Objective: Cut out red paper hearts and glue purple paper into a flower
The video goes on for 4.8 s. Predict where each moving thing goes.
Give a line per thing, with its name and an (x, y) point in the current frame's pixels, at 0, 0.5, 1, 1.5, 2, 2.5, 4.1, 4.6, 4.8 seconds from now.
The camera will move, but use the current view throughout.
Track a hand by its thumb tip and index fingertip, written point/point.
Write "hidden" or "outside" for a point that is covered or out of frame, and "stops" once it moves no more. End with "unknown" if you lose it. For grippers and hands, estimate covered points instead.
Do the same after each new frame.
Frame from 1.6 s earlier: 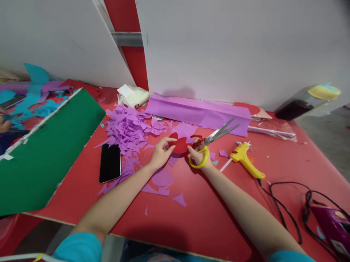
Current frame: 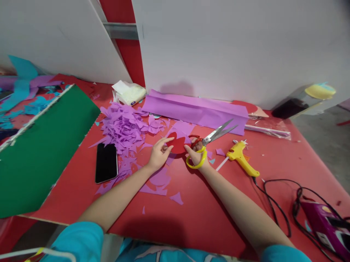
scissors with yellow and red handles: (204, 143) (206, 140) (203, 142) (202, 142) (210, 155) (202, 170) (193, 165) stops
red heart template with purple paper backing: (177, 145) (178, 146) (177, 149) (175, 152) (170, 147) (169, 151) (175, 154) stops
left hand: (173, 146)/(174, 139) (174, 148)/(176, 140) (177, 149)/(173, 134) (177, 149)/(173, 151) (169, 143)/(163, 146) (169, 146)/(159, 151) (173, 148)/(169, 145) (173, 149)/(169, 150) (172, 150)/(168, 152)
right hand: (185, 145)/(193, 144) (186, 144)/(194, 142) (184, 146)/(191, 144) (184, 147)/(190, 144) (205, 160)/(204, 161) (208, 186)/(195, 171) (200, 179)/(183, 170) unknown

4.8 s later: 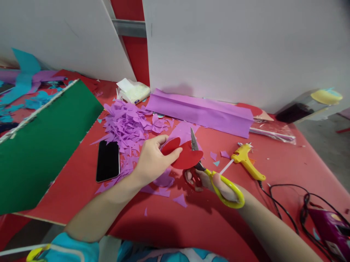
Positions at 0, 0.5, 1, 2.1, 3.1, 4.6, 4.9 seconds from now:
scissors with yellow and red handles: (201, 166) (202, 166) (202, 167) (201, 168) (200, 167) hidden (209, 160)
red heart template with purple paper backing: (184, 154) (187, 155) (188, 156) (189, 156) (189, 155) (183, 171) (184, 167)
left hand: (180, 149)/(175, 150) (183, 150)/(175, 154) (185, 151)/(181, 151) (186, 150)/(179, 154) (185, 149)/(177, 155) (184, 168)/(183, 152) (182, 162)/(179, 163)
right hand: (214, 174)/(191, 179) (216, 174)/(185, 177) (216, 176)/(184, 177) (215, 176)/(191, 183) (208, 173)/(198, 187) unknown

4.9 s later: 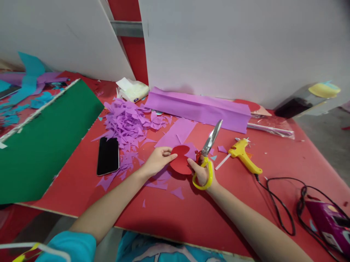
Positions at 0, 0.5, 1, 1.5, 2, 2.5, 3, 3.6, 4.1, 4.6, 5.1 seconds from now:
red heart template with purple paper backing: (181, 161) (182, 167) (181, 168) (181, 167) (181, 160) (181, 159) (180, 159) (184, 166) stops
left hand: (178, 156)/(176, 157) (179, 162)/(179, 161) (175, 161)/(183, 167) (177, 161)/(184, 164) (175, 157)/(182, 153) (177, 162)/(181, 152) (177, 162)/(181, 151) (179, 164)/(182, 151) (181, 162)/(181, 158) (180, 163)/(182, 159) (179, 163)/(183, 160)

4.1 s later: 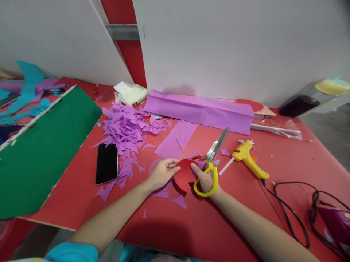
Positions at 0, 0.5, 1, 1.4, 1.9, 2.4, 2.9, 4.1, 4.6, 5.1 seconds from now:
scissors with yellow and red handles: (209, 158) (209, 158) (209, 158) (209, 157) (208, 159) (209, 158) (213, 157) (228, 164) (227, 168) (226, 168)
red heart template with purple paper backing: (185, 174) (185, 174) (185, 175) (182, 167) (179, 165) (180, 164) (175, 159) (189, 176) (189, 175) (189, 172)
left hand: (183, 169)/(182, 164) (182, 170)/(184, 165) (180, 169)/(185, 167) (178, 166)/(181, 158) (178, 165)/(178, 156) (177, 164)/(178, 156) (174, 160)/(174, 151) (186, 171)/(194, 165) (187, 169)/(197, 155) (184, 163)/(194, 168)
right hand: (190, 163)/(190, 165) (190, 163)/(189, 165) (190, 164)/(190, 166) (189, 163)/(195, 170) (187, 166)/(195, 167) (188, 165)/(194, 167) (192, 162)/(195, 167) (199, 166)/(208, 166) (196, 167)/(207, 167) unknown

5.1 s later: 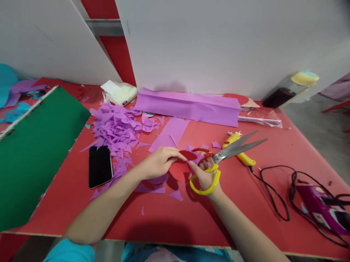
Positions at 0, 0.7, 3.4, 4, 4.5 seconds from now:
scissors with yellow and red handles: (216, 158) (215, 158) (197, 164) stops
red heart template with purple paper backing: (183, 166) (179, 156) (185, 152) (185, 151) (181, 148)
left hand: (177, 158)/(187, 162) (177, 154)/(184, 151) (182, 154)/(184, 145) (181, 154)/(184, 145) (178, 151)/(183, 141)

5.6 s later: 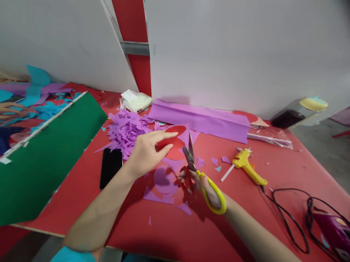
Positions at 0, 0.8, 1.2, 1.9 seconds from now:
scissors with yellow and red handles: (193, 166) (191, 158) stops
right hand: (201, 174)/(182, 174) (200, 163)/(180, 167) (203, 165)/(181, 169) (201, 167)/(182, 169)

